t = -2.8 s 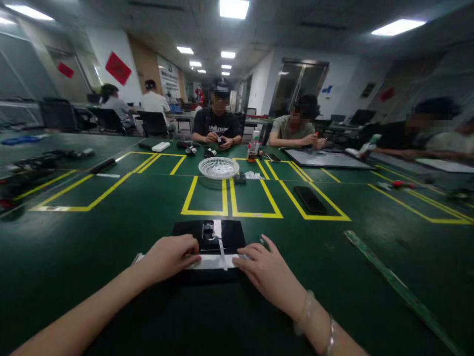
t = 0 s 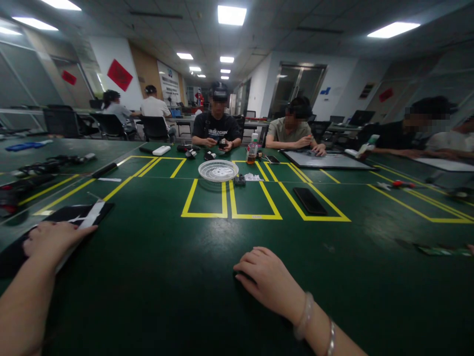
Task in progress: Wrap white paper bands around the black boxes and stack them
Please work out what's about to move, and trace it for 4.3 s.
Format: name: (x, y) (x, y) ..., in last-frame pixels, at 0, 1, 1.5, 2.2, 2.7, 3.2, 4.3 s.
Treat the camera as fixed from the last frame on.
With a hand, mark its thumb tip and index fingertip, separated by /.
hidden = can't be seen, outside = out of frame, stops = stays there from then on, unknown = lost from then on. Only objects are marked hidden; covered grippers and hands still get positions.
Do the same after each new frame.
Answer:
flat black box: hidden (55, 235) (91, 217) (121, 203) (209, 247) stops
white paper band: hidden (195, 271) (189, 280) (188, 282) (188, 292) (201, 268) (201, 262)
right hand: (241, 275)/(234, 272) (234, 284)/(220, 270) (234, 286)/(220, 277) (234, 292)/(224, 285) (235, 294)/(227, 292) (239, 274)/(229, 269) (233, 277)/(227, 265)

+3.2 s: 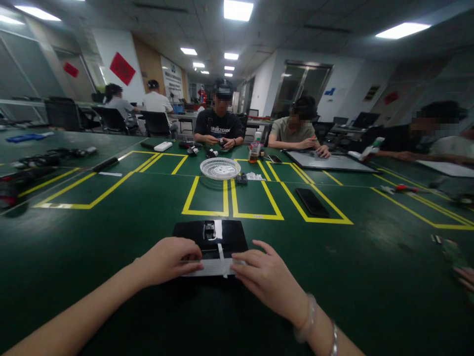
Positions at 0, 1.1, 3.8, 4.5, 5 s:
flat black box: (210, 247) (209, 248) (59, 225) (59, 225) (52, 226)
white paper band: (201, 267) (201, 261) (87, 221) (187, 275) (183, 282)
left hand: (200, 261)/(200, 261) (205, 269)/(209, 247) (108, 207)/(114, 212) (201, 278)/(206, 269) (109, 211)/(89, 224)
right hand: (240, 274)/(230, 270) (234, 277)/(227, 265) (244, 270)/(234, 263) (237, 278)/(225, 266) (236, 286)/(223, 276)

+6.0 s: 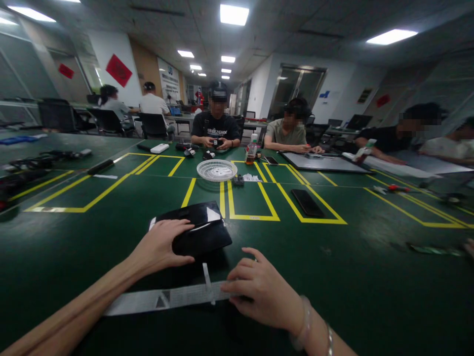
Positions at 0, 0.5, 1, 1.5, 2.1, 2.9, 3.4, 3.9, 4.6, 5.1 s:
flat black box: (191, 231) (200, 250) (200, 248) (200, 250) (199, 251) (91, 212) (48, 228) stops
white paper band: (176, 297) (178, 300) (194, 265) (193, 263) (192, 264) (99, 219) (72, 226) (72, 227) (185, 259) (179, 274)
left hand: (192, 257)/(194, 226) (199, 283)/(209, 248) (188, 257)/(183, 260) (186, 257)/(180, 258) (198, 284)/(206, 243) (122, 214)/(102, 208) (97, 226)/(67, 245) (94, 220)/(57, 243) (190, 258)/(186, 254) (171, 238)/(170, 234)
right hand: (232, 297)/(221, 292) (231, 301)/(221, 296) (234, 265)/(222, 258) (227, 279)/(221, 259) (228, 280)/(221, 250) (231, 294)/(226, 252) (232, 290)/(229, 249) (232, 284)/(228, 247) (234, 281)/(221, 254) (235, 280)/(220, 270)

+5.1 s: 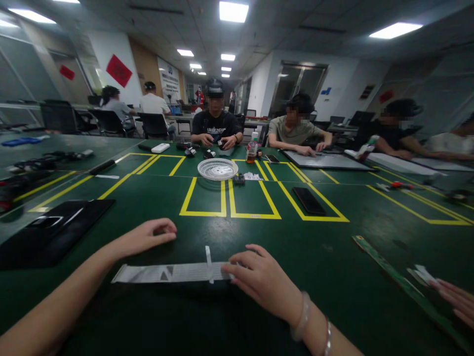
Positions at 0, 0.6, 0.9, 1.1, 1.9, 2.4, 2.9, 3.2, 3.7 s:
flat black box: (53, 230) (52, 229) (82, 216) (142, 206) (203, 248) stops
white paper band: (180, 272) (182, 271) (181, 274) (179, 281) (181, 284) (195, 262) stops
left hand: (173, 236)/(172, 233) (105, 219)/(70, 238) (119, 219)/(104, 227) (154, 221)/(146, 205) (200, 258)/(198, 258) (192, 255)/(186, 256) (197, 268)/(201, 244) (198, 281)/(206, 242) (196, 278)/(206, 241)
right hand: (236, 278)/(221, 268) (235, 281)/(222, 272) (236, 280)/(221, 273) (235, 281)/(220, 275) (234, 282)/(221, 274) (247, 268)/(225, 259) (241, 274)/(221, 261) (245, 272)/(221, 258) (252, 263)/(226, 243)

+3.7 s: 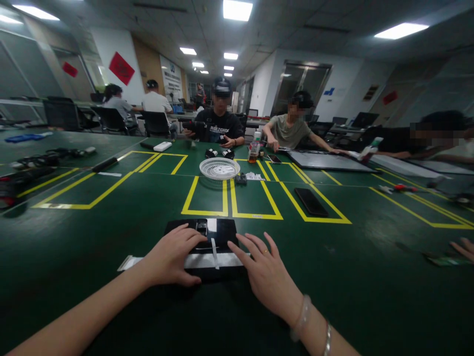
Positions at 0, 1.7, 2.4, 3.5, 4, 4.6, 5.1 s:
flat black box: (201, 248) (39, 232) (39, 232) (39, 232) (39, 231) (111, 207) (206, 245)
white paper band: (193, 261) (65, 232) (190, 252) (185, 267) (180, 277) (179, 278) (177, 292)
left hand: (197, 278)/(207, 241) (93, 224)/(65, 239) (186, 258)/(195, 244) (137, 207)/(124, 204) (90, 219)/(48, 233) (129, 212)/(114, 199) (197, 270)/(204, 243)
right hand: (253, 264)/(228, 243) (246, 269)/(229, 247) (238, 275)/(227, 251) (238, 279)/(223, 267) (239, 275)/(223, 267) (242, 274)/(222, 266) (238, 286)/(221, 281)

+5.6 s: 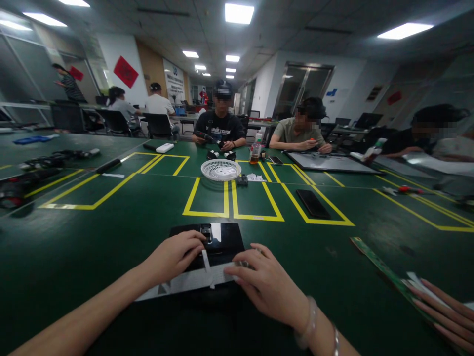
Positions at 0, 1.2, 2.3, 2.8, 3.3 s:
flat black box: (207, 252) (203, 254) (96, 207) (52, 225) (51, 226)
white paper band: (181, 283) (195, 265) (102, 215) (73, 224) (74, 228)
left hand: (201, 249)/(203, 255) (198, 288)/(206, 250) (125, 212)/(108, 209) (100, 223)/(69, 241) (101, 223)/(91, 241)
right hand: (241, 278)/(225, 270) (232, 281)/(221, 266) (241, 273)/(228, 252) (240, 276)/(228, 253) (240, 277)/(228, 254)

